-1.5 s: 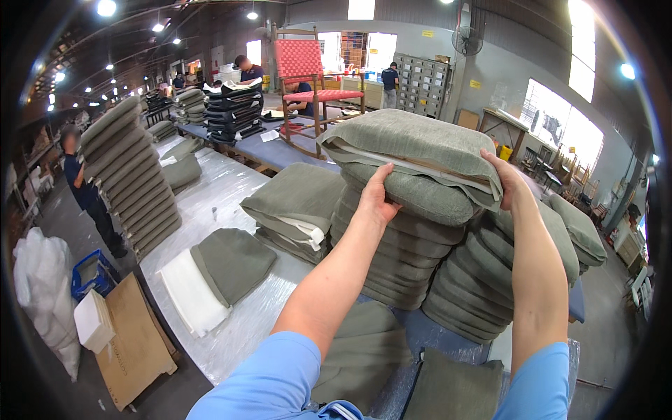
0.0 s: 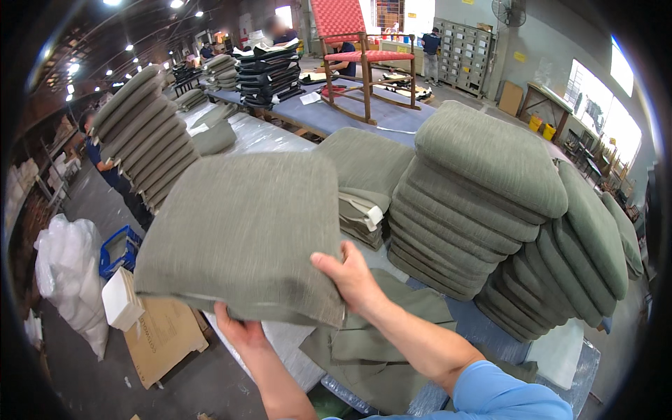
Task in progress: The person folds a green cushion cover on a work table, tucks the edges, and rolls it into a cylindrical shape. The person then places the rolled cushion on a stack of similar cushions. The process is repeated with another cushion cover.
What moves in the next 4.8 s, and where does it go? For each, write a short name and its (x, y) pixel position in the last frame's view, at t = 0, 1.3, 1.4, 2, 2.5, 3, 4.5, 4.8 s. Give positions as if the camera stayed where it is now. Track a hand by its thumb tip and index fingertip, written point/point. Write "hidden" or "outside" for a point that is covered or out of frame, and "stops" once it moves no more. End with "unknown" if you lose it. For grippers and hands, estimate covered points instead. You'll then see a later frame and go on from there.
green cushion with loose flap and white tag: (511, 373) (511, 373) (511, 373) (506, 403) (554, 418) (543, 413) outside (525, 419)
left hand: (219, 294)/(223, 281) (420, 373)/(420, 373) (423, 401)/(421, 400) (448, 413)/(430, 406) (467, 379)/(459, 376) (465, 376)/(463, 374) (529, 359)/(528, 353) (521, 350)/(522, 350)
right hand: (314, 252)/(324, 244) (443, 383)/(443, 379) (451, 397)/(453, 393) outside outside/(542, 416) (553, 416)/(543, 410) outside/(535, 409) (563, 361)/(548, 343)

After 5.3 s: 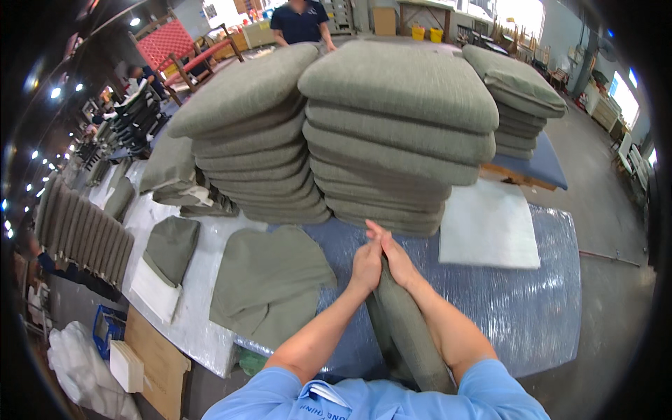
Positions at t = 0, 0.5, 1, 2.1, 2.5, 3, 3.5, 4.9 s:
green cushion with loose flap and white tag: (407, 325) (405, 327) (393, 329) (367, 330) (365, 331) (366, 321) (372, 325) (372, 329)
left hand: (377, 236)/(388, 237) (378, 259)/(371, 243) (370, 318)/(369, 292) (378, 325)/(351, 294) (371, 272)/(345, 242) (360, 224)/(363, 213) (360, 207)/(363, 196) (362, 252)/(353, 228)
right hand: (387, 231)/(368, 220) (403, 251)/(386, 237) (417, 298)/(399, 276) (391, 316)/(377, 289) (379, 257)/(366, 236) (384, 206)/(365, 200) (381, 220)/(373, 200) (378, 239)/(370, 218)

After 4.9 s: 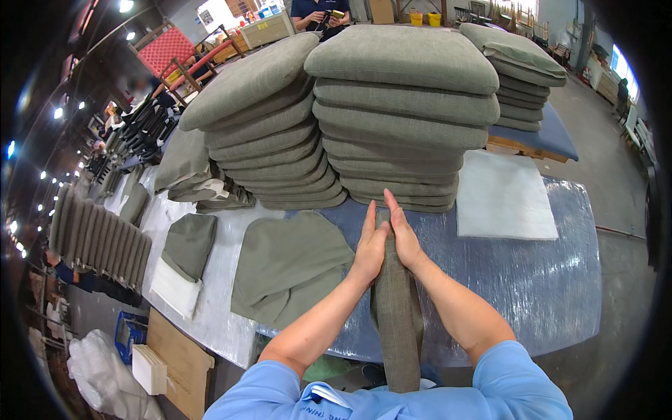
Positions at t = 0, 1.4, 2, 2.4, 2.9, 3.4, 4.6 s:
green cushion with loose flap and white tag: (397, 304) (385, 308) (380, 311) (379, 304) (384, 299) (389, 290) (337, 316)
left hand: (382, 226)/(372, 205) (391, 348)/(368, 312) (389, 367)/(366, 331) (387, 355)/(363, 319) (390, 313)/(365, 281) (386, 215)/(375, 201) (363, 361)/(339, 325)
right hand: (396, 210)/(387, 194) (402, 333)/(403, 297) (401, 361)/(403, 322) (398, 345)/(402, 309) (402, 305)/(400, 274) (396, 208)/(378, 213) (368, 276)/(344, 272)

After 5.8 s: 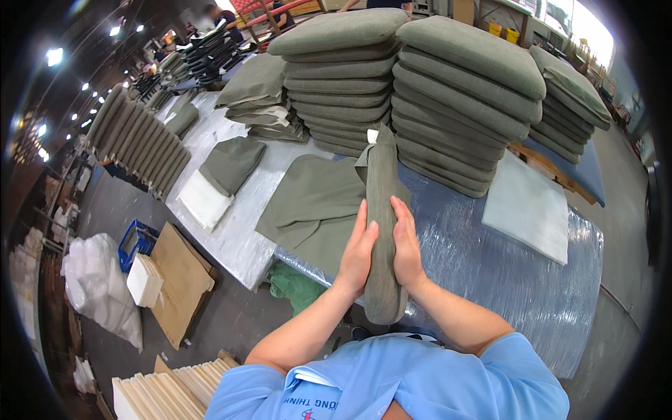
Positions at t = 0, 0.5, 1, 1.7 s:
green cushion with loose flap and white tag: (383, 231) (394, 216) (398, 219) (403, 231)
left hand: (373, 224)/(365, 202) (380, 183)/(375, 171) (394, 168)/(387, 161) (384, 147)/(384, 144)
right hand: (401, 222)/(394, 200) (415, 178)/(401, 169) (402, 196)/(406, 173) (393, 146)/(396, 154)

